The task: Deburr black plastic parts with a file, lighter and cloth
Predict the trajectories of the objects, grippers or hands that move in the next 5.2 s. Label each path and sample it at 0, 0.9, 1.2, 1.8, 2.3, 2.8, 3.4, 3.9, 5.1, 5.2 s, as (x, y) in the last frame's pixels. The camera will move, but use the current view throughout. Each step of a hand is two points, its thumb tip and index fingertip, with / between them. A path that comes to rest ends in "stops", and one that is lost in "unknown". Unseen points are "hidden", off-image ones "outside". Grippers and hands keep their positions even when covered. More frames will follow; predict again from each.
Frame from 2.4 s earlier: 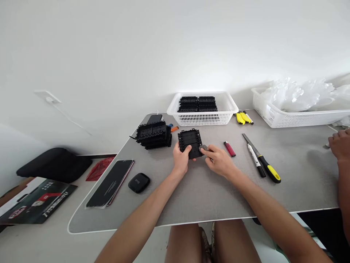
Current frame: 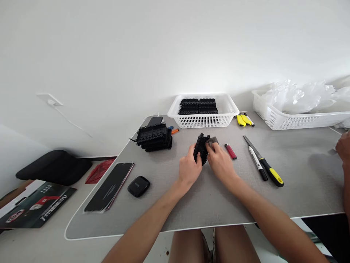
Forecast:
black plastic part: (201, 148) (192, 143) (193, 145) (189, 144) (194, 146) (200, 147) (198, 148) (201, 150) (206, 156) (206, 156)
gray cloth: (213, 141) (215, 140) (210, 163) (214, 164) (215, 149) (215, 141) (218, 138) (212, 140) stops
left hand: (200, 153)/(198, 144) (191, 146)/(188, 140) (193, 146)/(189, 140) (189, 146)/(185, 138) (194, 147)/(190, 141) (197, 150)/(194, 143) (198, 149)/(195, 143) (189, 141)/(206, 142) (201, 147)/(210, 144) (202, 148)/(209, 143)
right hand: (210, 153)/(203, 144) (217, 148)/(211, 139) (208, 150)/(201, 146) (211, 155)/(204, 156) (220, 145)/(215, 139) (218, 147)/(210, 143) (221, 146)/(213, 139) (215, 147)/(208, 141) (216, 149)/(209, 143) (216, 149)/(210, 144)

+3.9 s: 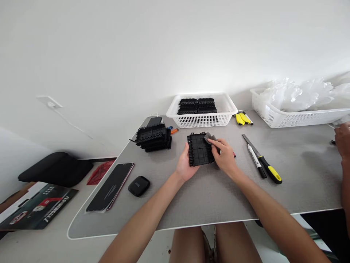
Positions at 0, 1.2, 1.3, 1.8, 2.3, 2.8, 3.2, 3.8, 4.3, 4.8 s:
black plastic part: (200, 149) (206, 155) (206, 155) (199, 150) (202, 153) (197, 150) (202, 153) (194, 147) (193, 145) (192, 145)
gray cloth: (211, 140) (213, 140) (213, 141) (206, 146) (209, 140) (202, 147) (207, 142) (204, 152) (197, 154) (207, 146)
left hand: (188, 141)/(205, 141) (200, 146)/(209, 143) (201, 147)/(208, 142) (190, 144)/(197, 137) (197, 147)/(206, 141) (191, 143)/(196, 135) (198, 147)/(207, 142) (185, 141)/(198, 137) (181, 141)/(195, 139) (180, 140)/(194, 135)
right hand: (214, 146)/(206, 140) (215, 148)/(209, 142) (215, 148)/(209, 143) (206, 156)/(200, 151) (208, 150)/(201, 140) (205, 156)/(197, 149) (207, 153)/(199, 142) (206, 156)/(197, 148) (200, 165)/(189, 158) (209, 153)/(201, 146)

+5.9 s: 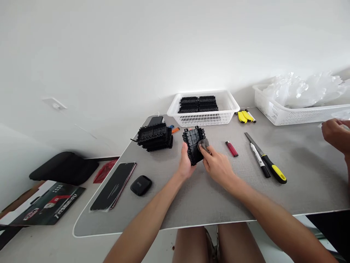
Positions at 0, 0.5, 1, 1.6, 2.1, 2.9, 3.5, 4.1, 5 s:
black plastic part: (194, 145) (189, 143) (203, 151) (190, 144) (193, 144) (202, 151) (201, 151) (189, 148) (197, 152)
gray cloth: (204, 145) (201, 153) (208, 161) (208, 176) (210, 166) (213, 157) (199, 146) (205, 158) (212, 156)
left hand: (184, 141)/(194, 133) (176, 139)/(188, 131) (196, 145)/(204, 136) (178, 138)/(187, 129) (180, 139)/(190, 132) (194, 144)/(208, 143) (193, 145)/(206, 146) (179, 138)/(192, 141) (195, 141)/(194, 142)
right hand: (206, 157)/(200, 147) (204, 163)/(197, 159) (205, 152)/(198, 140) (198, 164)/(187, 158) (206, 157)/(197, 154) (213, 148)/(205, 141) (204, 160)/(194, 147) (208, 157)/(198, 147) (212, 152)/(203, 143)

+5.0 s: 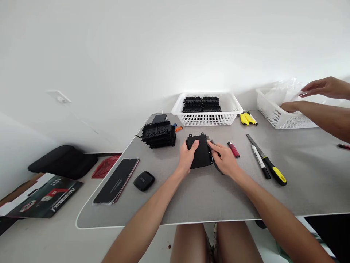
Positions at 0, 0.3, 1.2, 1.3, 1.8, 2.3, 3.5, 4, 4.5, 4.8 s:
black plastic part: (200, 151) (192, 146) (203, 151) (205, 152) (204, 153) (205, 153) (197, 148) (195, 146) stops
gray cloth: (214, 156) (210, 155) (213, 136) (215, 138) (211, 141) (220, 140) (203, 154) (212, 150) (209, 150) (206, 153)
left hand: (198, 140)/(197, 141) (190, 137)/(188, 138) (210, 150)/(199, 147) (209, 148)/(200, 146) (186, 140)/(199, 140) (191, 141)/(198, 142) (179, 136)/(195, 136) (177, 135)/(192, 136) (181, 136)/(193, 139) (180, 136)/(191, 139)
right hand: (214, 151)/(206, 142) (213, 156)/(203, 150) (217, 151)/(206, 141) (221, 148)/(211, 138) (216, 153)/(206, 144) (222, 150)/(213, 143) (207, 159)/(201, 158) (215, 154)/(208, 155) (214, 155)/(206, 156) (211, 158)/(204, 159)

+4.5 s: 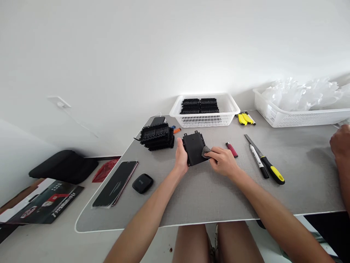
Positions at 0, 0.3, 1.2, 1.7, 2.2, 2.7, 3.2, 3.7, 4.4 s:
black plastic part: (194, 148) (192, 147) (196, 139) (204, 139) (198, 137) stops
gray cloth: (206, 151) (204, 154) (212, 157) (219, 156) (222, 145) (212, 141) (215, 137) (215, 141) (215, 141)
left hand: (178, 138)/(191, 140) (177, 138)/(188, 140) (199, 145)/(197, 139) (195, 142)/(196, 141) (194, 142)/(192, 140) (195, 142)/(193, 140) (194, 142)/(191, 140) (193, 141)/(189, 139) (196, 143)/(190, 141)
right hand: (211, 156)/(204, 157) (209, 159)/(202, 160) (213, 144)/(210, 138) (219, 143)/(216, 137) (226, 141)/(222, 134) (212, 150)/(206, 143) (217, 147)/(211, 139) (217, 149)/(209, 143) (219, 148)/(212, 140)

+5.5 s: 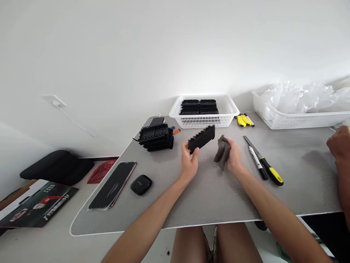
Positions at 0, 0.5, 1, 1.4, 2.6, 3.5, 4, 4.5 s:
black plastic part: (201, 138) (209, 147) (211, 145) (215, 152) (195, 139) stops
gray cloth: hidden (219, 160) (225, 157) (229, 136) (249, 141) (246, 152) stops
white marker with black cap: (258, 162) (258, 162) (258, 162) (258, 162) (258, 162) (260, 156) (261, 153) hidden
left hand: (199, 148)/(194, 146) (201, 152)/(195, 146) (210, 159)/(202, 140) (209, 152)/(213, 153) (189, 145)/(189, 143) stops

